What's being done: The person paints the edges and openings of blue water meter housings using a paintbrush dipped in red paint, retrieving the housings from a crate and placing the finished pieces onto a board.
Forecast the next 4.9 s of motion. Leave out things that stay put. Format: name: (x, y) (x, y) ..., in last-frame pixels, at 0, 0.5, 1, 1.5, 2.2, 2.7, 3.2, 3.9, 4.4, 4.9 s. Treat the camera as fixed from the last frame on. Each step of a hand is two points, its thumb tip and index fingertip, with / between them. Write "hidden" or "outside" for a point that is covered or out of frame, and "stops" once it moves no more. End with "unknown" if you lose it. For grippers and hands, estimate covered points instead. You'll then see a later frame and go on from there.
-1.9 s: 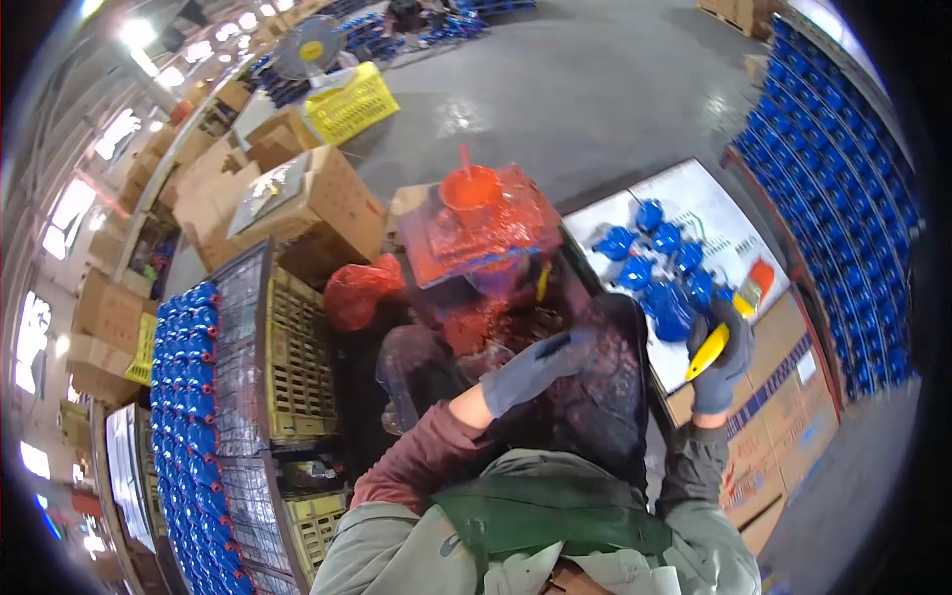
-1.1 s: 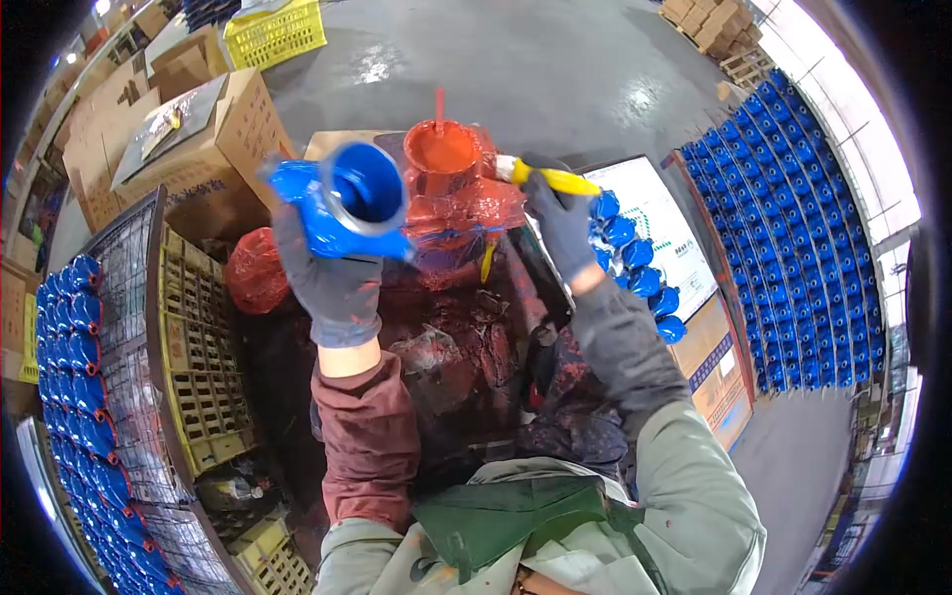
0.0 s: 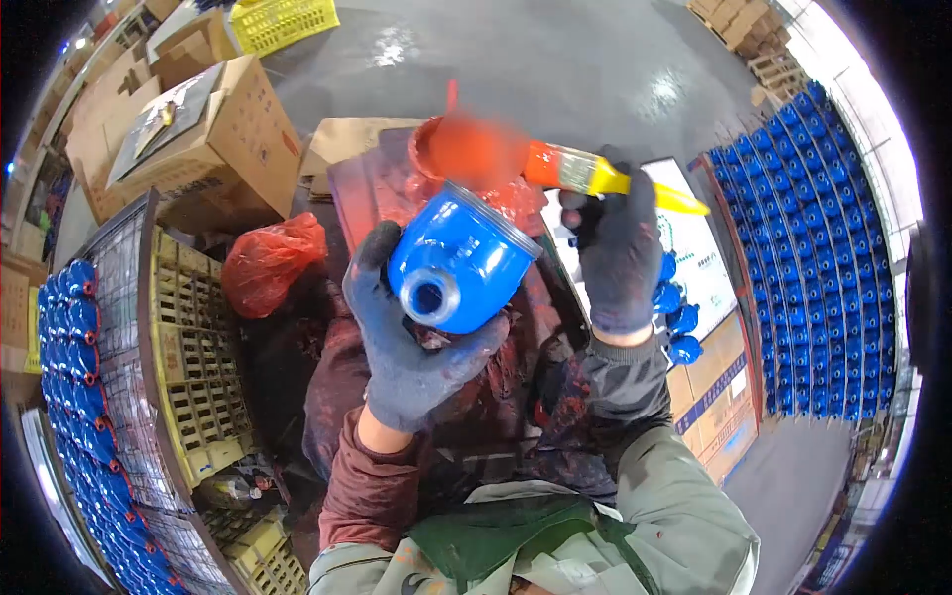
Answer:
yellow-handled paintbrush: (598, 176) (667, 266) (655, 269) (652, 259) (634, 214) (628, 232) (613, 208) (609, 215) (570, 191) (577, 214)
blue water meter housing: (458, 260) (523, 275) (505, 264) (489, 270) (523, 313) (575, 377) (496, 259) (515, 291) (510, 272) (509, 283)
left hand: (498, 323)/(384, 235) (530, 330)/(499, 249) (537, 323)/(449, 227) (391, 266)/(467, 238) (466, 272)/(571, 283) (565, 329)/(621, 359) (519, 279)/(464, 230) (502, 270)/(498, 245) (434, 257)/(516, 245) (528, 308)/(494, 250)
right hand: (635, 181)/(608, 161) (677, 278)/(685, 243) (664, 274)/(673, 247) (678, 264)/(662, 236) (652, 208)/(627, 190) (647, 213)/(630, 194) (625, 198)/(608, 182) (626, 201)/(603, 196) (594, 189)/(560, 183) (573, 208)/(571, 198)

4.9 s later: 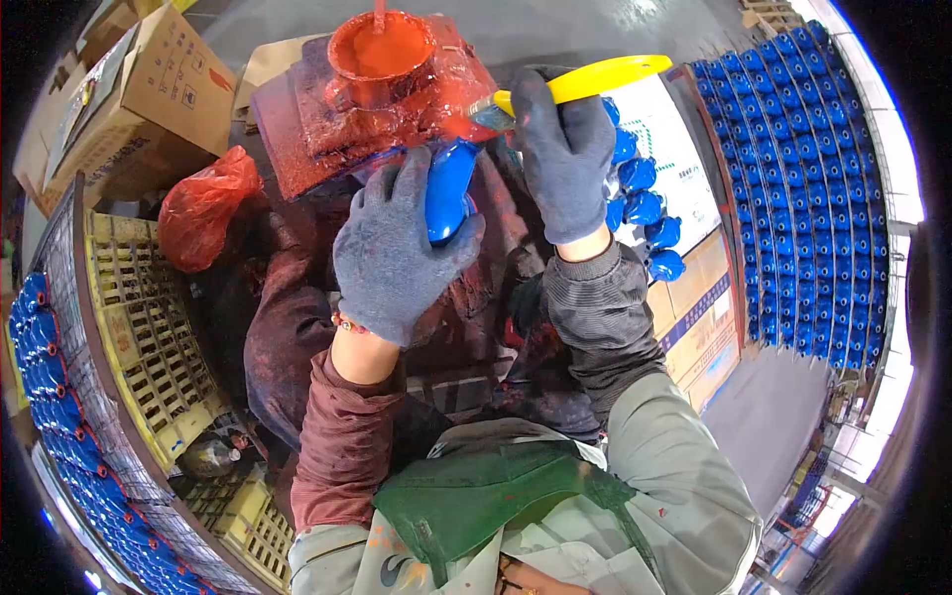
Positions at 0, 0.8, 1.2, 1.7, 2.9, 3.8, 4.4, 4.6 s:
yellow-handled paintbrush: (528, 95) (535, 87) (426, 91) (569, 229) (610, 403) (493, 240) (450, 274) (455, 267)
blue water meter housing: (443, 190) (420, 231) (428, 202) (329, 166) (397, 514) outside outside outside
left hand: (472, 221)/(420, 150) (367, 188)/(442, 178) (387, 196)/(459, 172) (240, 189)/(335, 115) (431, 533)/(326, 492) outside outside outside
right hand: (521, 85)/(521, 77) (566, 91)/(517, 74) (558, 131)/(492, 92) (598, 223)/(563, 210) (641, 400)/(615, 381) (499, 247)/(480, 216) (471, 291)/(451, 252) (469, 284)/(458, 250)

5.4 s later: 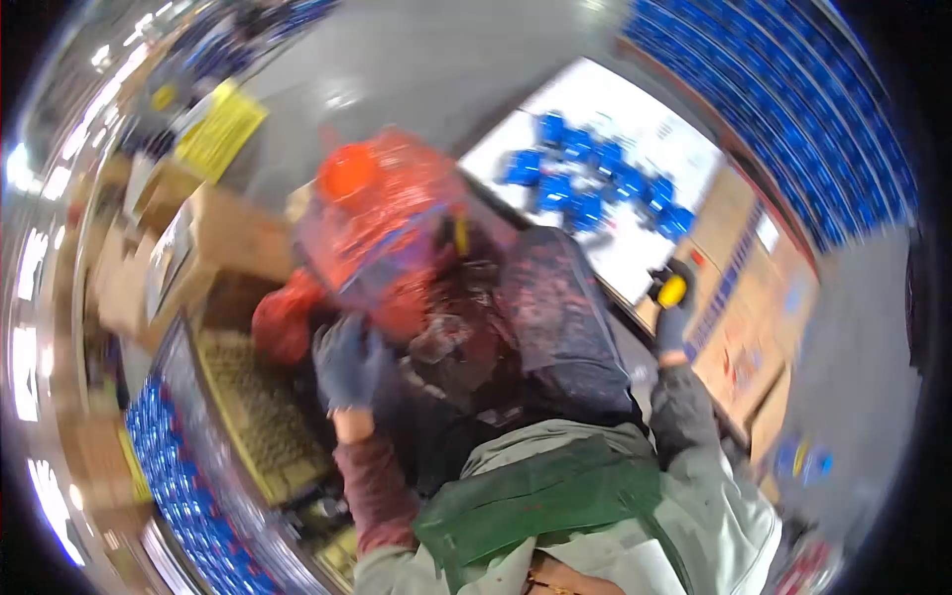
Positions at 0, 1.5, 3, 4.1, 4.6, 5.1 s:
yellow-handled paintbrush: (672, 290) hidden (377, 260) (367, 146) (383, 151) (355, 188)
blue water meter housing: (674, 223) (674, 223) (391, 217) (269, 288) (315, 259) (427, 283)

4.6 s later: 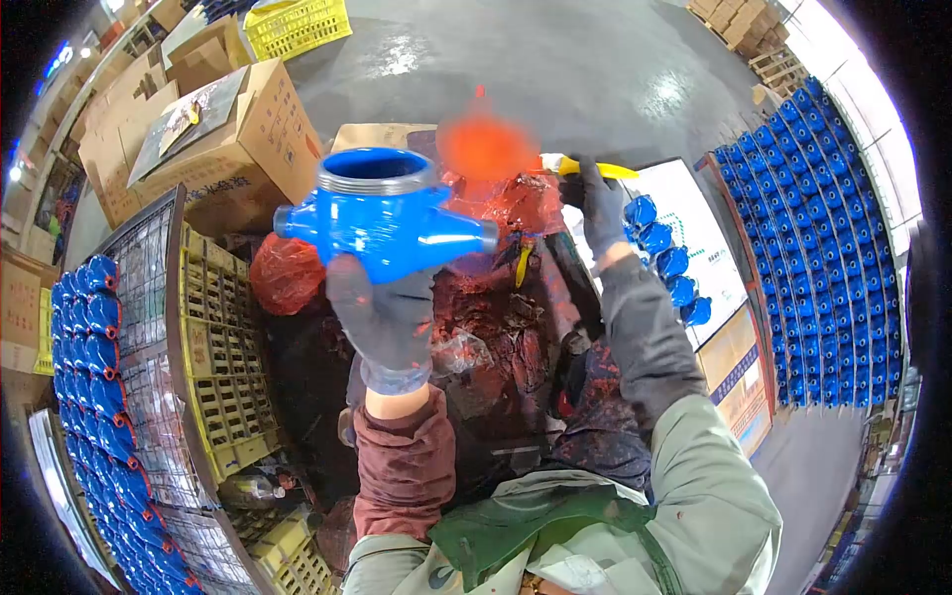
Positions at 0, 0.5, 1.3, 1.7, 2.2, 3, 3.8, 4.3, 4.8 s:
yellow-handled paintbrush: (568, 167) (700, 254) (679, 246) (674, 246) (654, 214) (662, 219) (617, 209) (629, 215) (564, 199)
blue water meter housing: (381, 217) (505, 283) (502, 268) (502, 270) (486, 272) (534, 371) (524, 274) (524, 271) (494, 277)
left hand: (341, 268)/(341, 197) (575, 309)/(513, 226) (583, 290)/(484, 215) (467, 271)/(501, 234) (458, 241)/(567, 237) (554, 285)/(639, 328) (565, 294)/(539, 221) (569, 277)/(530, 227) (507, 253)/(565, 260)
right hand: (586, 158)/(571, 159) (746, 254)/(702, 227) (709, 254)/(686, 229) (700, 257)/(678, 228) (682, 219)/(656, 200) (678, 210)/(663, 191) (608, 205)/(609, 196) (627, 205)/(625, 196) (590, 191)/(562, 187)

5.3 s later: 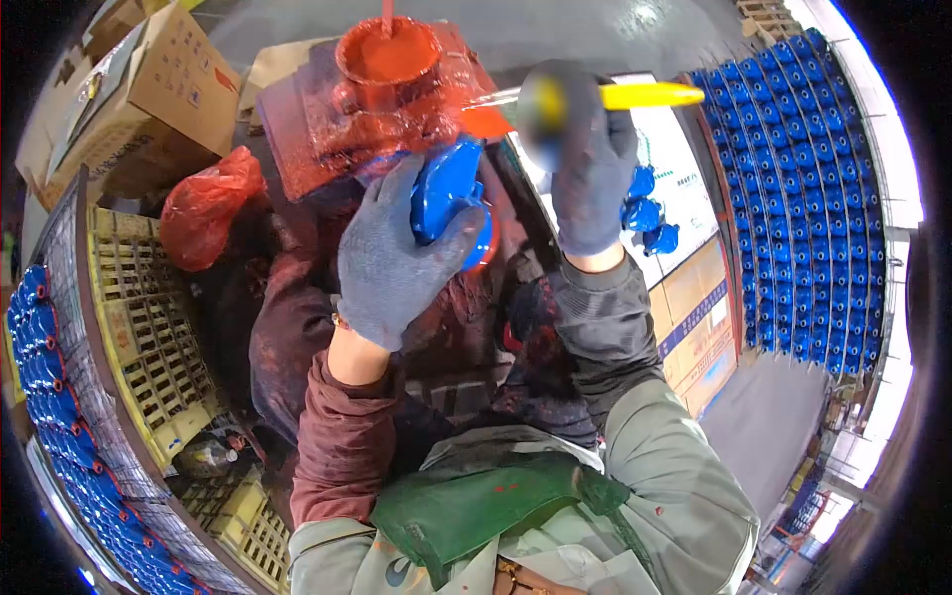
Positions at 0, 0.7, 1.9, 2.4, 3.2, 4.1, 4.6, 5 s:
yellow-handled paintbrush: (558, 101) (580, 110) (592, 281) (628, 470) (566, 521) (455, 410) (492, 380) (685, 354)
blue water meter housing: (451, 201) (457, 232) (400, 194) (497, 508) (427, 526) outside outside hidden
left hand: (471, 212)/(425, 157) (411, 195)/(429, 168) (325, 188)/(411, 147) (473, 463)/(441, 462) (437, 472)/(367, 480) outside (217, 592)/outside (487, 433)/(500, 402)
right hand: (585, 80)/(552, 79) (596, 92)/(581, 82) (591, 298)/(584, 260) (643, 469)/(642, 447) (570, 524)/(571, 521) (479, 416)/(450, 384) (525, 405)/(503, 342) (654, 380)/(659, 356)

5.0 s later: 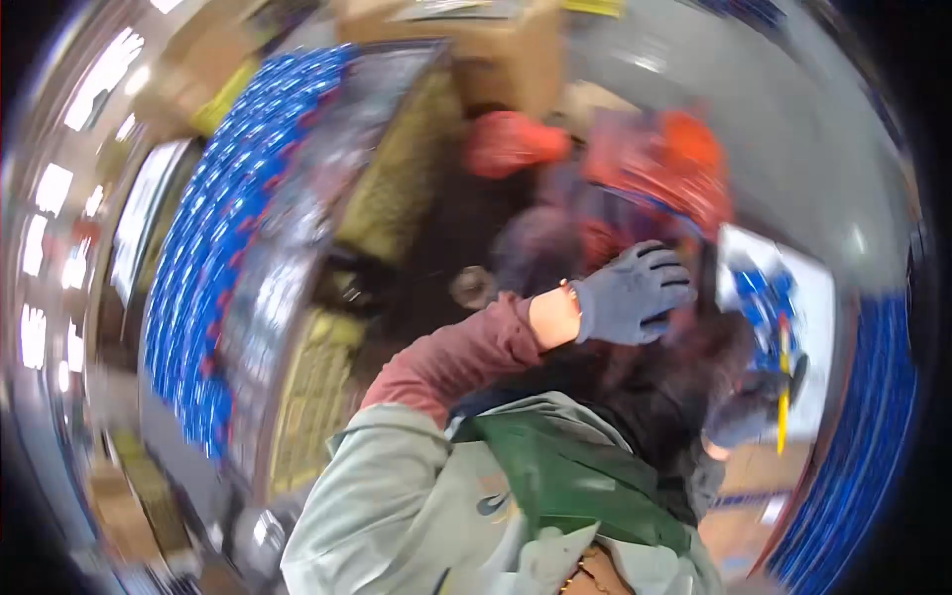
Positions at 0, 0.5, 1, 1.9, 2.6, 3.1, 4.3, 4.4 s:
yellow-handled paintbrush: (784, 372) (743, 419) (734, 391) (864, 391) (730, 155) (739, 177) (792, 208) (791, 207)
blue water meter housing: (756, 352) (756, 352) (753, 369) (789, 322) (598, 74) (616, 82) (734, 163) (733, 155)
left hand: (666, 330)/(693, 302) (710, 411)/(736, 406) (706, 411)/(735, 407) (792, 296)/(793, 294) (552, 76)/(579, 60) (565, 84)/(602, 72) (713, 224)/(710, 149) (720, 220)/(701, 139)
right hand: (761, 380)/(767, 373) (741, 404)/(747, 410) (731, 378)/(740, 388) (859, 399)/(871, 365) (720, 147)/(722, 146) (748, 174)/(742, 175) (799, 211)/(807, 206) (793, 207)/(802, 203)

